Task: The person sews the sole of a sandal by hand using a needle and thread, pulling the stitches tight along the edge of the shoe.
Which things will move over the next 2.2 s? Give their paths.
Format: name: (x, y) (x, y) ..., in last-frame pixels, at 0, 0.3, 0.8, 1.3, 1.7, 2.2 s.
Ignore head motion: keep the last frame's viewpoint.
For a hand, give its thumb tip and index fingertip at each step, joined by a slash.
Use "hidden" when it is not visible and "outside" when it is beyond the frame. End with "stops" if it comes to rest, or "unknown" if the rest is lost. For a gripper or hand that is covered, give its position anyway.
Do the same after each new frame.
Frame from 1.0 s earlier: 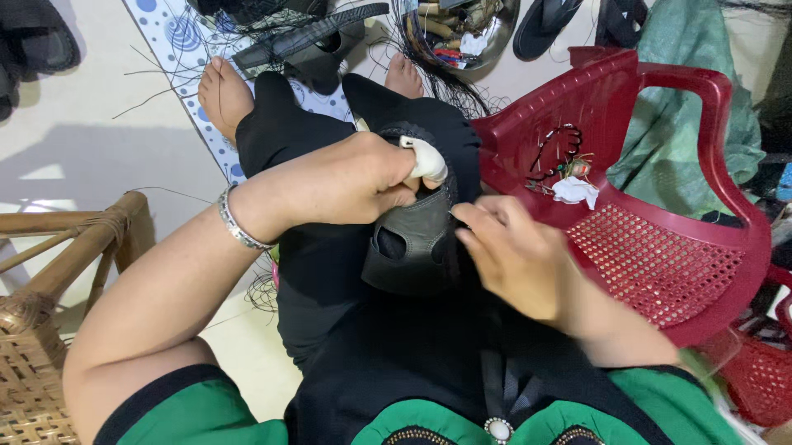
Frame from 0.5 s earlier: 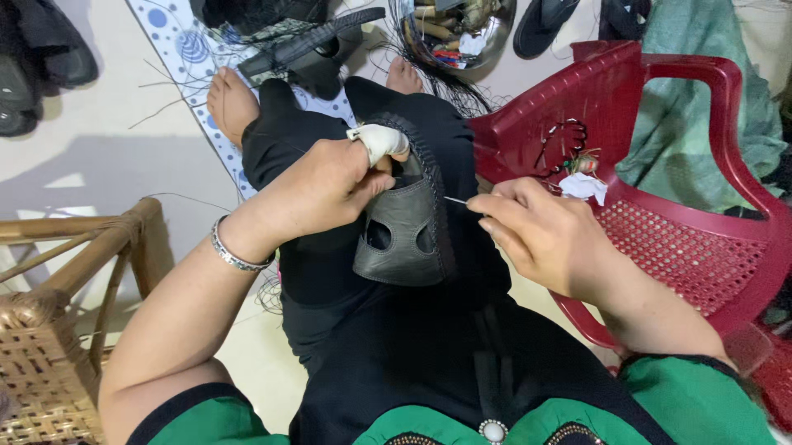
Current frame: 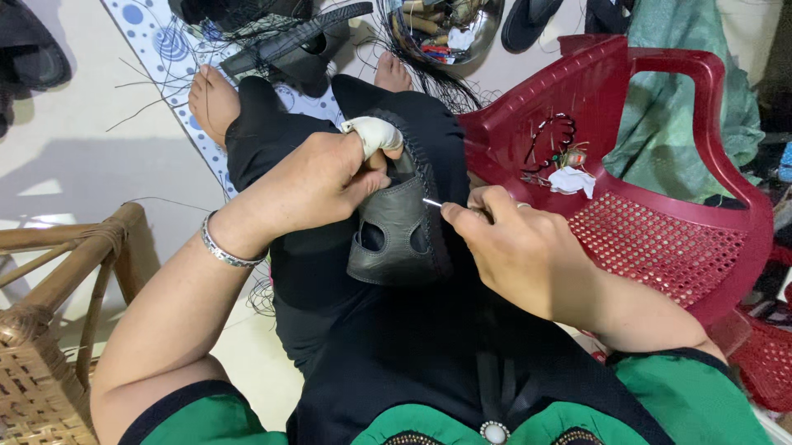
sewing awl with metal needle: (445, 206) (456, 208) (456, 206) (427, 200) (509, 198) (458, 205)
left hand: (386, 180)/(393, 163) (389, 181)/(395, 167) (389, 179)/(398, 162) (391, 186)/(389, 178) (379, 158)/(376, 161) (399, 234)/(370, 182)
right hand: (478, 225)/(451, 210) (494, 228)/(462, 211) (498, 232)/(450, 206) (452, 218)/(446, 208) (541, 217)/(530, 192) (485, 222)/(468, 206)

